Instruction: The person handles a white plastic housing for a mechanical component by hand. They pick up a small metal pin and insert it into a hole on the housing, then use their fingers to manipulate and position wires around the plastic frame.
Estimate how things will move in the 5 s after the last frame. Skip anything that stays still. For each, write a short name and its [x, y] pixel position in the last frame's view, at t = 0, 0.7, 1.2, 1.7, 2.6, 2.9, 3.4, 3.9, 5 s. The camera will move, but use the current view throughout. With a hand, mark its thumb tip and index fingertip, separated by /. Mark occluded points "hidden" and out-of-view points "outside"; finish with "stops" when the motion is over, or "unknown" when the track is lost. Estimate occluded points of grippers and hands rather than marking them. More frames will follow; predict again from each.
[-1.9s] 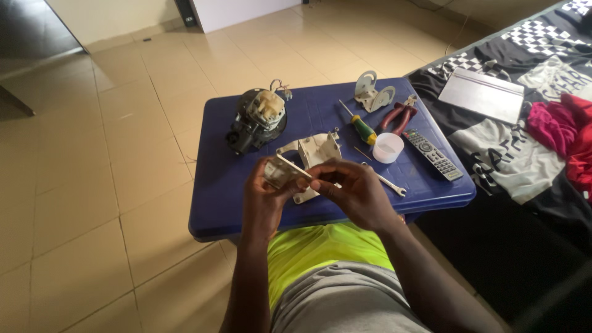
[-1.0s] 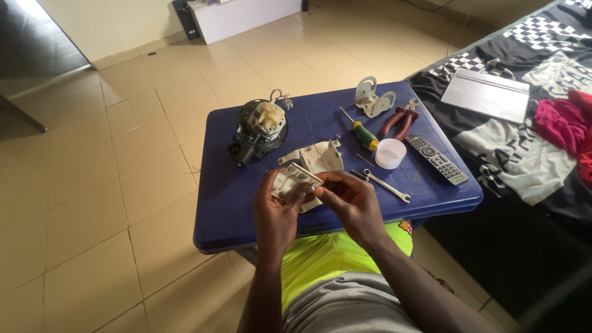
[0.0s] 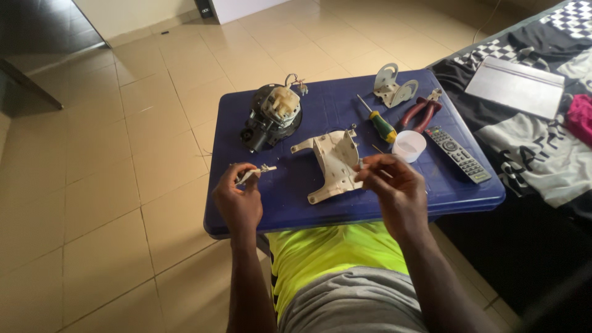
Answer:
large white housing frame: [335, 164] [335, 164] [335, 164] [335, 164] [335, 164] [335, 164] [335, 164] [353, 159] [352, 157]
left hand: [257, 171]/[253, 169] [259, 176]/[241, 159] [263, 177]/[240, 157] [267, 178]/[238, 157] outside/[524, 321] [404, 263]/[401, 255] [356, 194]/[349, 177] [352, 191]/[350, 188] [351, 196]/[349, 175]
right hand: [362, 176]/[364, 165] [368, 172]/[366, 169] [378, 168]/[378, 165] [384, 166]/[381, 161] [397, 159]/[397, 158] [392, 165]/[392, 155] [371, 173]/[372, 164] [360, 184]/[362, 173] [361, 183]/[362, 173]

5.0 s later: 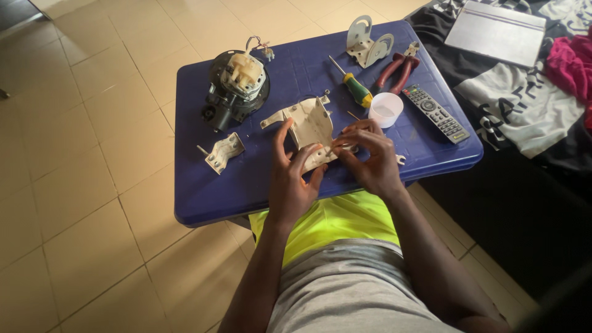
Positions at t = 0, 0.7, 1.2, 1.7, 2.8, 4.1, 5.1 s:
left hand: [325, 168]/[320, 146] [323, 159]/[313, 147] stops
right hand: [335, 153]/[336, 141] [321, 158]/[318, 146] [322, 154]/[319, 142] [322, 153]/[320, 142] [316, 155]/[323, 143] [319, 153]/[321, 143] [322, 159]/[320, 140]

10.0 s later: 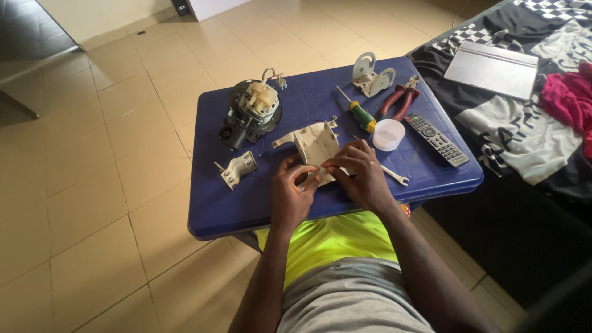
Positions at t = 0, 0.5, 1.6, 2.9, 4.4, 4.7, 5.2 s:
silver wrench: [392, 174] [392, 174] [392, 174] [373, 163] [335, 166] [335, 165] [330, 177]
right hand: [328, 171]/[326, 163] [327, 175]/[323, 163] [331, 169]/[325, 161] [381, 170]/[376, 160] [344, 168]/[338, 163] [342, 166]/[337, 159] [336, 186]/[328, 173]

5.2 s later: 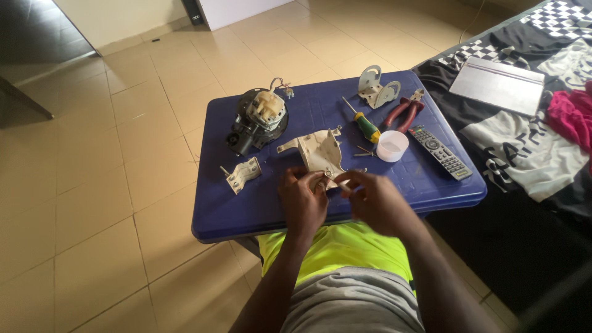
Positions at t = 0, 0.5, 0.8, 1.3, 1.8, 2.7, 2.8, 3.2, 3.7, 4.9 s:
silver wrench: [340, 184] [348, 188] [359, 172] [354, 171] [354, 171] [364, 155] [364, 154] [355, 168] [345, 181] [363, 158]
left hand: [327, 178]/[321, 173] [331, 177]/[324, 173] [334, 175]/[324, 161] [335, 173]/[335, 166] [334, 173]/[338, 161] [333, 173]/[337, 168] [334, 173]/[337, 168] [325, 172]/[332, 164] [322, 175]/[334, 167] [336, 169]/[338, 150]
right hand: [344, 194]/[337, 181] [349, 194]/[341, 188] [365, 181]/[358, 166] [362, 175]/[356, 168] [361, 174]/[354, 166] [363, 158]/[364, 146] [361, 155]/[364, 145] [365, 167]/[369, 167] [350, 191]/[356, 193] [375, 152]/[368, 154]

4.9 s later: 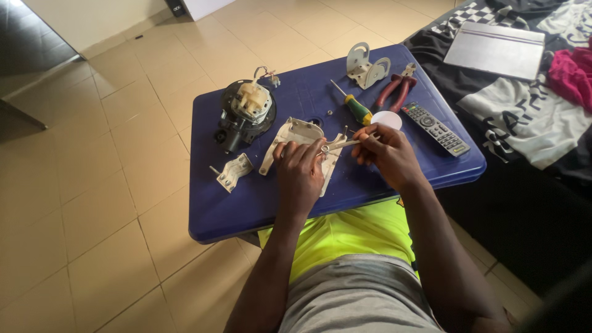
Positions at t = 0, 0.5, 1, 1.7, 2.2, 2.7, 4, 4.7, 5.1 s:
silver wrench: [348, 143] [350, 144] [351, 142] [323, 173] [323, 173] [336, 159] [350, 141] [348, 148] [344, 163]
left hand: [323, 157]/[323, 137] [327, 157]/[328, 147] [328, 157]/[328, 151] [325, 160]/[327, 146] [324, 160]/[325, 147] [323, 160]/[321, 151] [325, 158]/[327, 150] [320, 156]/[323, 147] [315, 161]/[321, 155]
right hand: [363, 135]/[356, 137] [362, 134]/[356, 139] [361, 133]/[356, 134] [318, 179]/[328, 177] [324, 181]/[323, 179] [356, 165]/[345, 165] [364, 133]/[359, 128] [366, 139]/[362, 139] [361, 162]/[358, 162]

